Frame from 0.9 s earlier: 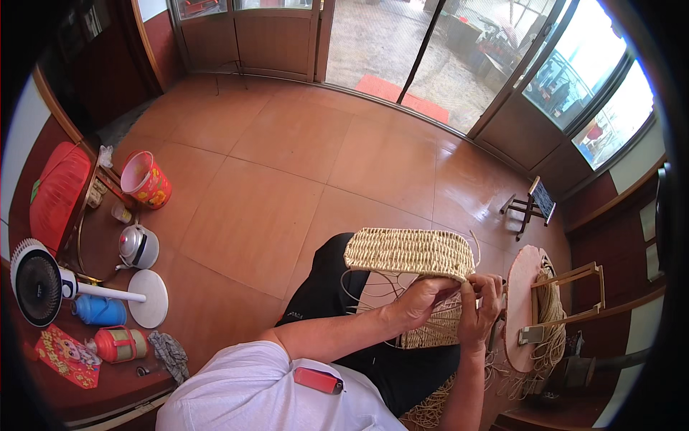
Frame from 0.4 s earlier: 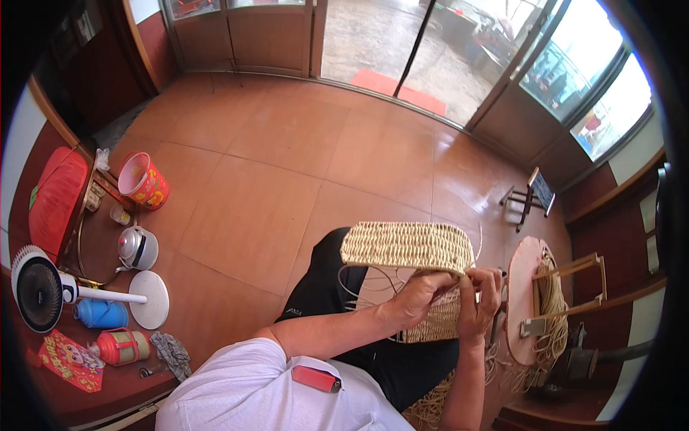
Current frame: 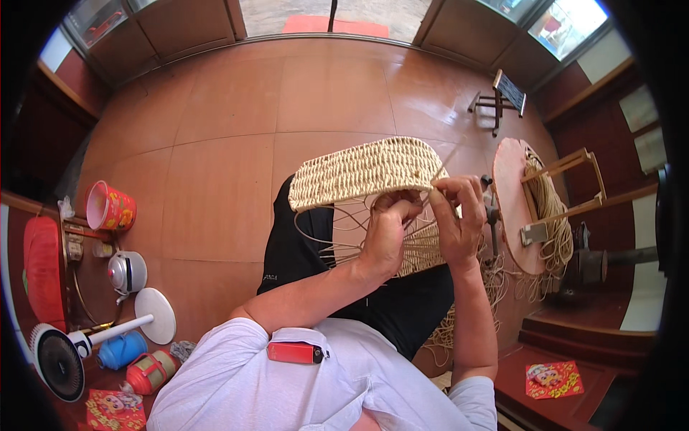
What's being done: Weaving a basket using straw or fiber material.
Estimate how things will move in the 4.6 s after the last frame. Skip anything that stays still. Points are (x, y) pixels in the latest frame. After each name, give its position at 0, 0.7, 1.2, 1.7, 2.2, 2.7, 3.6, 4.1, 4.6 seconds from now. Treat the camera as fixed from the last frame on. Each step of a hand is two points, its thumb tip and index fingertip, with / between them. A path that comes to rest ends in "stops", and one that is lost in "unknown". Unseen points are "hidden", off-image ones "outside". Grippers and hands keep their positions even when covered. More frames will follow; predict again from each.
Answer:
partly woven straw basket on wire frame: (371, 199) (374, 200) (384, 198) (395, 213) (398, 213) (400, 214) (396, 208) (391, 200) (384, 201)
left hand: (413, 205)/(417, 189) (413, 214)/(410, 206) (395, 210)/(395, 205) (386, 215)/(394, 208) (369, 213)/(381, 206) (382, 210)/(389, 207) (383, 222)/(381, 216) (382, 223)/(388, 209) (380, 237)/(381, 225)
right hand: (435, 191)/(438, 185) (427, 185)/(432, 178) (426, 176)/(432, 172) (423, 175)/(428, 170) (422, 176)/(429, 170) (419, 177)/(428, 171) (412, 252)/(421, 248) (370, 245)/(365, 229) (378, 247)/(366, 253)

